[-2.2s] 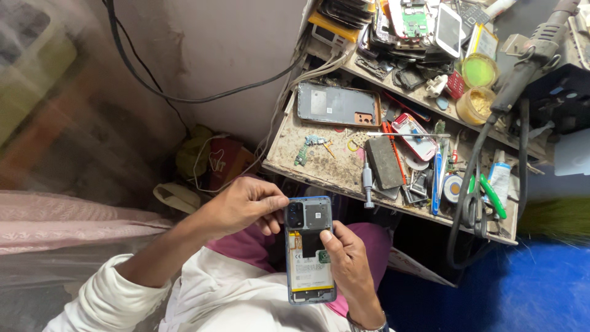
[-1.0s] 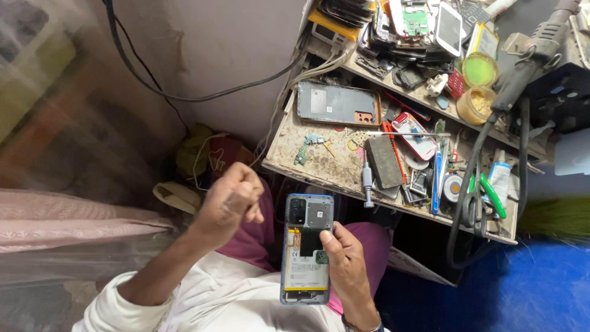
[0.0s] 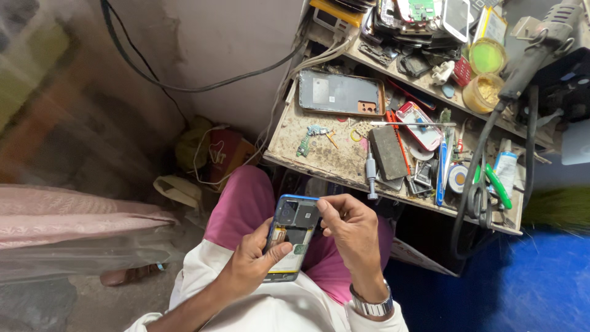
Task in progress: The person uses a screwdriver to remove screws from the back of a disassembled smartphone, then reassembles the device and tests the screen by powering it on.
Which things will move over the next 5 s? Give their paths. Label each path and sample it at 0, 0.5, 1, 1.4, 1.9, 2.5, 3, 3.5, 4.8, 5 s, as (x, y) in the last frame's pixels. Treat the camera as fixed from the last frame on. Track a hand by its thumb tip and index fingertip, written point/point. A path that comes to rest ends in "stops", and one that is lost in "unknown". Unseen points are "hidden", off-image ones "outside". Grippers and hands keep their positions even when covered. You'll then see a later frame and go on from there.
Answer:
blue smartphone with back cover removed: (291, 238) (290, 238) (284, 232) (288, 231) (282, 225) (281, 221) (281, 216) (285, 217) (279, 189) (284, 189)
left hand: (289, 247)/(293, 225) (289, 246)/(289, 221) (279, 235)/(289, 222) (287, 238)/(293, 220) (277, 226)/(287, 211) (276, 220)/(284, 207) (278, 219)/(284, 202) (283, 222)/(287, 202) (279, 187)/(281, 170) (284, 188)/(285, 168)
right hand: (322, 203)/(319, 204) (326, 203)/(319, 205) (350, 197)/(340, 212) (318, 197)/(319, 189) (332, 201)/(322, 192) (307, 231)/(305, 217) (307, 219)/(304, 218) (310, 221)/(305, 218) (304, 224)/(300, 220) (308, 211)/(303, 218)

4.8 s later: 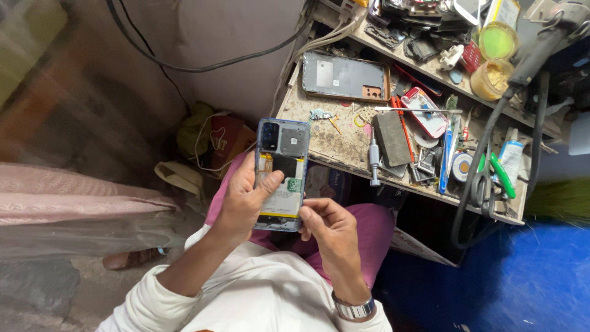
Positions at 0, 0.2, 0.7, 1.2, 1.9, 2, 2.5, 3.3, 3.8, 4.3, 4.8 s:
blue smartphone with back cover removed: (280, 175) (285, 175) (286, 171) (283, 171) (282, 172) (284, 171) (280, 171) (286, 182) (294, 170) (326, 159) (326, 162)
left hand: (280, 173)/(283, 155) (285, 174)/(287, 154) (286, 170)/(286, 146) (282, 170)/(285, 148) (282, 172)/(283, 149) (285, 174)/(283, 149) (280, 173)/(279, 147) (284, 183)/(287, 157) (295, 167)/(296, 148) (282, 189)/(288, 194) (299, 213)/(305, 215)
right hand: (305, 211)/(301, 207) (309, 198)/(304, 205) (310, 200)/(304, 201) (309, 204)/(305, 196) (310, 203)/(307, 201) (305, 203)/(303, 202) (342, 193)/(335, 200) (320, 177)/(307, 187) (309, 192)/(300, 192) (342, 176)/(327, 179) (340, 182)/(327, 183)

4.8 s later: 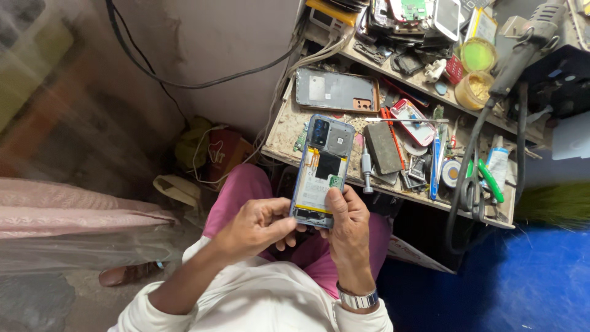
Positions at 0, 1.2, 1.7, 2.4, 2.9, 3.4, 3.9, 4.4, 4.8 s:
blue smartphone with back cover removed: (322, 172) (318, 191) (337, 189) (335, 173) (320, 190) (306, 180) stops
left hand: (296, 222)/(303, 225) (300, 160)/(307, 167) (279, 178)/(292, 179) (270, 223)/(280, 212) (331, 216)/(323, 182) (325, 214)/(281, 147) (322, 218)/(278, 150) stops
right hand: (335, 191)/(323, 192) (332, 205)/(320, 207) (349, 203)/(337, 205) (350, 191)/(335, 193) (317, 211)/(301, 214) (321, 210)/(330, 188) (318, 211)/(330, 189) (318, 210)/(327, 186) (317, 209)/(328, 191)

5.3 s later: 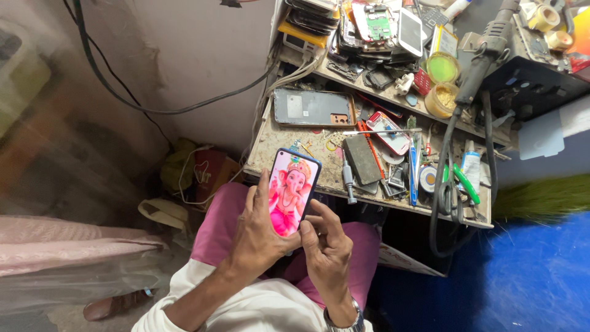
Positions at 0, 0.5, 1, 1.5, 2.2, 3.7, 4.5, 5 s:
blue smartphone with back cover removed: (290, 198) (292, 198) (291, 199) (291, 199) (267, 202) (282, 202) (272, 207) (272, 206)
left hand: (307, 233)/(261, 169) (308, 234)/(261, 171) (307, 232)/(259, 168) (306, 234)/(260, 168) (283, 225)/(262, 170) (293, 238)/(256, 168) (283, 241)/(243, 172) (283, 242)/(243, 173)
right hand: (304, 224)/(314, 202) (304, 225)/(313, 202) (302, 225)/(314, 205) (303, 225)/(314, 204) (301, 228)/(296, 215) (307, 210)/(298, 211) (296, 214)/(284, 212) (294, 213)/(287, 211)

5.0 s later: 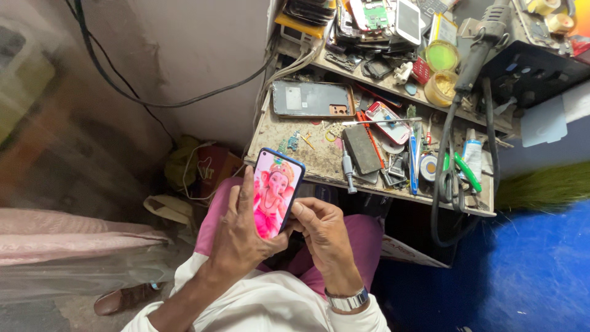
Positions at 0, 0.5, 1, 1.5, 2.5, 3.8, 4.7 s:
blue smartphone with back cover removed: (274, 199) (271, 200) (257, 206) (265, 203) stops
left hand: (286, 234)/(244, 167) (285, 236)/(241, 169) (282, 237)/(229, 179) (286, 235)/(234, 176) stops
right hand: (296, 205)/(289, 204) (301, 209)/(285, 208) (276, 230)/(283, 205) (282, 225)/(290, 203) stops

